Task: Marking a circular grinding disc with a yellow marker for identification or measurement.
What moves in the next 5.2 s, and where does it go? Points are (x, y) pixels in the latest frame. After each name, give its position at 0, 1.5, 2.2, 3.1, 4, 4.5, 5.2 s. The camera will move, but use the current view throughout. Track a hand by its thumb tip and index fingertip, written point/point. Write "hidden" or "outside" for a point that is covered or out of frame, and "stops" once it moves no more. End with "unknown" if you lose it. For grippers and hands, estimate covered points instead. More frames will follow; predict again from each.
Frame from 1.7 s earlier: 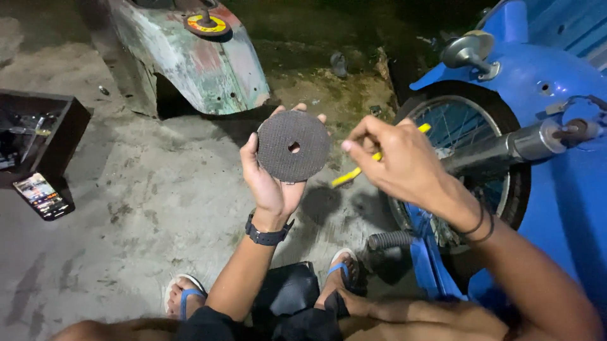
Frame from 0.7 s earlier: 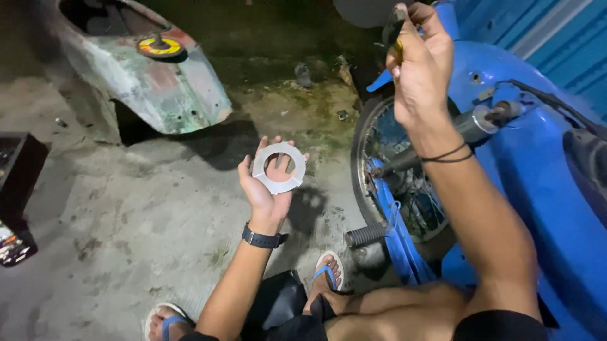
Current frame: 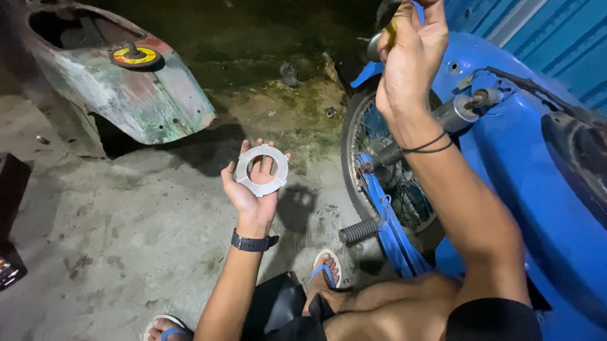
dark grey grinding disc: (387, 9) (256, 175) (251, 182) (248, 192) (244, 195) (243, 192) (253, 187)
yellow-handled small brush: (391, 34) (309, 148) (305, 129) (295, 158) (301, 169) (285, 207) (308, 162)
left hand: (234, 164)/(245, 143) (216, 163)/(250, 130) (207, 175)/(239, 138) (209, 184)/(244, 148) (198, 188)/(235, 151) (200, 189)/(236, 154) (212, 181)/(242, 149)
right hand: (399, 4)/outside (272, 152)/(276, 144) (269, 152)/(281, 135) (248, 178)/(260, 172) (259, 174)/(284, 173) (249, 218)/(262, 210) (279, 162)/(288, 154)

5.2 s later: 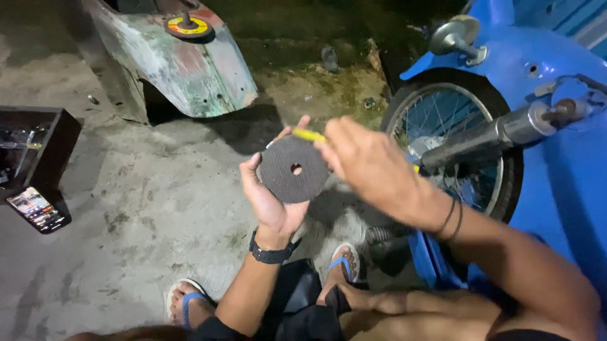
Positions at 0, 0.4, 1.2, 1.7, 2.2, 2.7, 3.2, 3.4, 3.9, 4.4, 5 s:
dark grey grinding disc: (295, 169) (292, 166) (307, 171) (307, 171) (304, 174) (301, 169) (302, 170) (300, 173) (302, 172) (307, 175) (305, 176)
yellow-handled small brush: (355, 151) (337, 177) (352, 169) (348, 179) (346, 177) (336, 196) (337, 189) (348, 168) (337, 190) (349, 180) (350, 185)
left hand: (256, 157)/(289, 128) (261, 151)/(290, 126) (275, 157)/(299, 137) (277, 158)/(303, 135) (273, 161)/(298, 139) (262, 152)/(298, 133) (268, 154)/(304, 129) (267, 152)/(301, 132) (257, 143)/(312, 133) (276, 152)/(319, 135) (275, 147)/(320, 134)
right hand: (325, 147)/(335, 140) (306, 167)/(310, 170) (321, 160)/(335, 158) (319, 167)/(330, 162) (324, 171)/(307, 152) (304, 191)/(317, 188) (306, 190)/(319, 190) (319, 166)/(336, 160) (308, 194)/(324, 187) (321, 182)/(334, 176) (312, 186)/(329, 184)

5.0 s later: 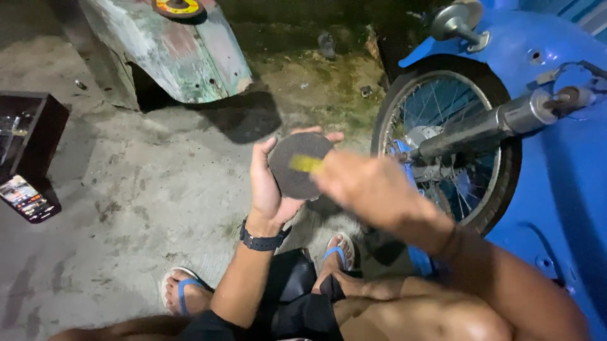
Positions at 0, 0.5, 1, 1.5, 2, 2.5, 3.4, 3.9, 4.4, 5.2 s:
dark grey grinding disc: (303, 166) (303, 162) (306, 163) (315, 169) (313, 170) (319, 170) (318, 154) (305, 154) (310, 158) (312, 162)
yellow-handled small brush: (349, 176) (354, 165) (358, 155) (375, 143) (361, 183) (365, 176) (355, 176) (358, 162) (349, 169) (368, 166)
left hand: (272, 135)/(319, 123) (272, 137)/(317, 120) (271, 145)/(314, 122) (283, 143)/(325, 132) (263, 137)/(320, 139) (268, 141)/(327, 123) (282, 142)/(314, 112) (272, 141)/(312, 111) (279, 143)/(320, 113) (282, 144)/(326, 122)
right hand: (310, 176)/(327, 175) (324, 166)/(342, 160) (318, 172)/(332, 166) (332, 143)/(351, 142) (333, 217)/(306, 143) (340, 199)/(317, 131) (324, 192)/(323, 130) (344, 170)/(329, 139) (332, 169)/(319, 149) (335, 166)/(330, 157)

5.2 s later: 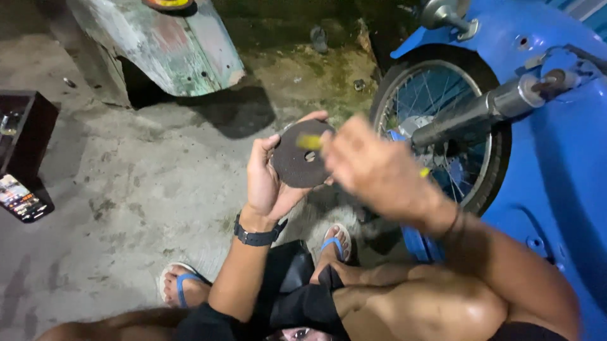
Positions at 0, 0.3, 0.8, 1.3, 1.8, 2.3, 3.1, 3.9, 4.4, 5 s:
yellow-handled small brush: (362, 156) (349, 172) (347, 177) (357, 145) (339, 175) (345, 171) (344, 165) (345, 165) (350, 154) (341, 163)
left hand: (276, 137)/(320, 114) (274, 140)/(317, 114) (274, 139)/(318, 110) (265, 140)/(301, 104) (263, 144)/(293, 98) (268, 149)/(300, 103) (260, 150)/(289, 101) (261, 151)/(288, 101) (265, 152)/(290, 100) (269, 152)/(295, 102)
right hand: (330, 157)/(325, 148) (313, 173)/(318, 168) (316, 177)/(320, 171) (331, 138)/(339, 131) (317, 167)/(304, 152) (324, 167)/(310, 153) (325, 159)/(312, 145) (317, 159)/(312, 146) (325, 145)/(322, 136) (319, 165)/(303, 144)

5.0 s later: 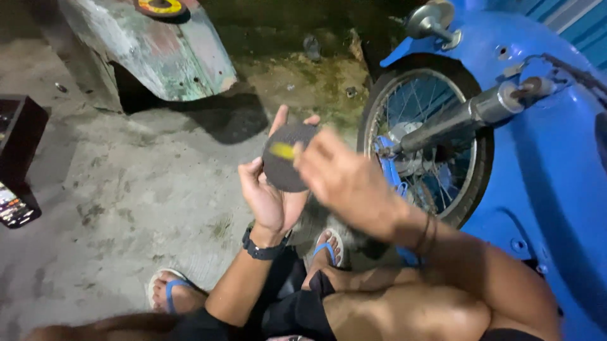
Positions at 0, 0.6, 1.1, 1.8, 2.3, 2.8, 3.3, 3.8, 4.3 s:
dark grey grinding disc: (294, 158) (292, 159) (283, 155) (265, 149) (261, 150) (269, 152) (272, 150) (275, 156) (280, 155)
yellow-handled small brush: (330, 168) (322, 180) (334, 165) (327, 189) (344, 162) (322, 192) (340, 168) (324, 188) (343, 156)
left hand: (260, 157)/(286, 108) (259, 159)/(282, 108) (248, 154)/(271, 105) (228, 154)/(245, 99) (223, 159)/(235, 100) (233, 157)/(248, 103) (233, 156)/(248, 99) (238, 158)/(254, 105) (244, 159)/(260, 104)
right hand: (309, 169)/(293, 149) (296, 175)/(289, 164) (323, 158)/(303, 143) (302, 183)/(292, 170) (319, 158)/(317, 151) (294, 188)/(291, 182) (315, 160)/(313, 145) (305, 183)/(289, 169) (319, 151)/(318, 142)

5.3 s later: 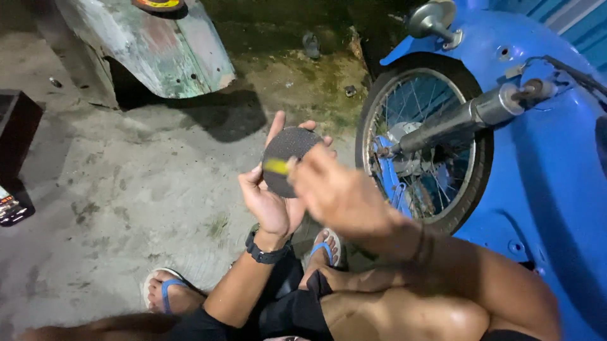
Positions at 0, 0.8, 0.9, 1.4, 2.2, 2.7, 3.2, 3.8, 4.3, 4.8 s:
yellow-handled small brush: (326, 181) (341, 151) (354, 147) (351, 150) (366, 143) (361, 142) (361, 142) (366, 148) (364, 160) (371, 161)
left hand: (263, 165)/(284, 113) (259, 156)/(290, 108) (260, 145)/(295, 106) (261, 143)/(298, 115) (261, 143)/(305, 119) (261, 143)/(305, 118) (262, 143)/(307, 118) (268, 144)/(311, 129) (271, 143)/(317, 125) (274, 145)/(320, 128)
right hand: (305, 178)/(292, 167) (317, 150)/(320, 139) (326, 144)/(327, 127) (328, 146)/(321, 127) (331, 136)/(325, 118) (335, 139)/(328, 117) (336, 137)/(330, 117) (331, 144)/(325, 130) (329, 165)/(323, 152) (335, 169)/(328, 159)

